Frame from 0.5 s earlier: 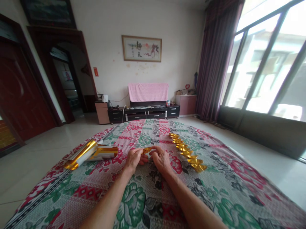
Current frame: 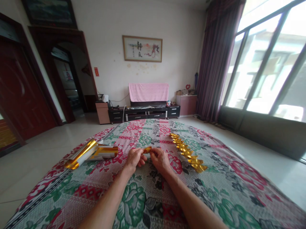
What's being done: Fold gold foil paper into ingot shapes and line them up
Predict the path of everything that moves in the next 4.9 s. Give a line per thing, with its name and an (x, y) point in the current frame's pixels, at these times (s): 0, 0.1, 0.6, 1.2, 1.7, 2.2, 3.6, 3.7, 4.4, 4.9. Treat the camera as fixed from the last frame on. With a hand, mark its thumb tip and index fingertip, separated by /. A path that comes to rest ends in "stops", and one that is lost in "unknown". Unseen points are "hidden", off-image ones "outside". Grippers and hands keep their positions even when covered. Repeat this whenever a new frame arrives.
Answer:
folded gold foil ingot: (147, 150) (148, 150) (150, 148) (150, 148) (158, 155) (168, 160) (193, 165) (198, 171) (204, 171) (203, 172)
left hand: (144, 149)/(146, 152) (145, 148)/(147, 150) (142, 151)/(142, 145) (144, 152)/(146, 147) (150, 159)/(153, 156) (161, 162)/(164, 159) (183, 167)/(188, 168) (188, 171)/(194, 172) (195, 174)/(200, 176) (195, 174)/(200, 175)
right hand: (152, 152)/(149, 152) (152, 152)/(149, 152) (154, 150)/(152, 152) (155, 150)/(152, 152) (163, 158)/(158, 160) (173, 163)/(168, 164) (222, 163)/(214, 157) (224, 166)/(216, 159) (218, 166)/(211, 161) (216, 165)/(209, 160)

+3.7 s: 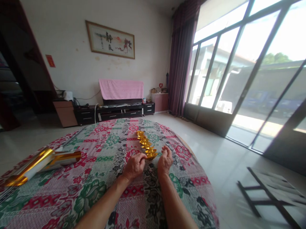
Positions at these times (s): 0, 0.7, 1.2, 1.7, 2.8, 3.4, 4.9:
left hand: (143, 159)/(147, 159) (148, 160)/(152, 160) (148, 160)/(152, 160) (148, 160)/(152, 160) (148, 159)/(152, 153) (118, 157)/(121, 153) (65, 164)/(68, 155)
right hand: (166, 150)/(164, 147) (164, 151)/(161, 148) (163, 151)/(160, 148) (162, 150)/(159, 148) (164, 150)/(162, 148) (125, 156)/(121, 154) (76, 160)/(73, 166)

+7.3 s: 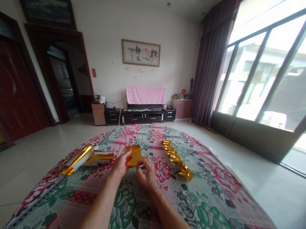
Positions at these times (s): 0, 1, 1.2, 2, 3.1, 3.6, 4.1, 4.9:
gold foil sheet with white back: (133, 156) (137, 155) (139, 157) (142, 156) stops
left hand: (131, 151)/(132, 151) (136, 155)/(136, 152) (138, 157)/(140, 153) (138, 154)/(141, 154) (141, 156)/(142, 155) (135, 151)/(141, 153) (138, 154)/(140, 151) (138, 153)/(139, 149)
right hand: (140, 169)/(137, 166) (144, 160)/(141, 159) (146, 160)/(142, 159) (147, 159)/(146, 158) (149, 156)/(147, 156) (149, 158)/(148, 153) (152, 155)/(151, 152) (155, 151)/(144, 155)

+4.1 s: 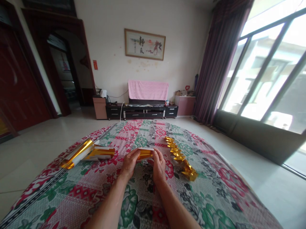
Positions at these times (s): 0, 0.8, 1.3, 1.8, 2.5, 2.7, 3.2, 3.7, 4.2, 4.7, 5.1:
gold foil sheet with white back: (145, 154) (145, 154) (150, 157) (153, 154) (153, 152) (152, 157) (149, 155) stops
left hand: (140, 151)/(142, 147) (140, 150)/(141, 145) (145, 159)/(151, 154) (144, 162)/(155, 153) (150, 160)/(154, 158) (148, 157)/(150, 153) (147, 155)/(145, 146) (146, 154)/(142, 146) (144, 152)/(145, 151) stops
right hand: (155, 152)/(153, 149) (158, 149)/(146, 152) (154, 152)/(151, 151) (156, 151)/(155, 149) (156, 152)/(154, 150) (155, 152)/(152, 150) (152, 155)/(149, 151) (153, 153)/(150, 150) (152, 154)/(150, 152) (154, 152)/(151, 151) (155, 151)/(155, 149)

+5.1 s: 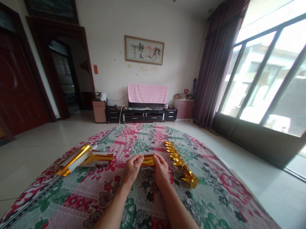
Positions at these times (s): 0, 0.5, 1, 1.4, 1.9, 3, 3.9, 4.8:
right hand: (154, 157)/(154, 154) (155, 156)/(153, 154) (155, 156)/(154, 154) (155, 157)/(154, 155) (155, 156)/(154, 155) (150, 158)/(149, 159) (147, 159)/(147, 156) (148, 158)/(146, 159)

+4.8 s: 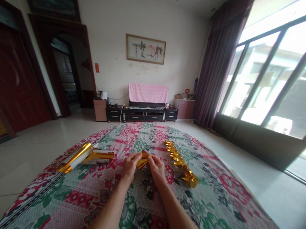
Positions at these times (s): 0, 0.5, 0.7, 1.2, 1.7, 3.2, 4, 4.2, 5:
gold foil sheet with white back: (143, 160) (142, 160) (142, 160) (141, 161) (142, 160) (141, 160) (143, 166) stops
left hand: (142, 154)/(142, 153) (140, 154)/(141, 152) (140, 154)/(141, 153) (140, 155)/(141, 152) (139, 155)/(140, 153) (138, 154)/(139, 153) (143, 160)/(144, 159) (145, 163)/(146, 163) (145, 161)/(147, 158)
right hand: (149, 157)/(147, 158) (149, 157)/(147, 157) (149, 158)/(146, 156) (145, 161)/(144, 165) unknown

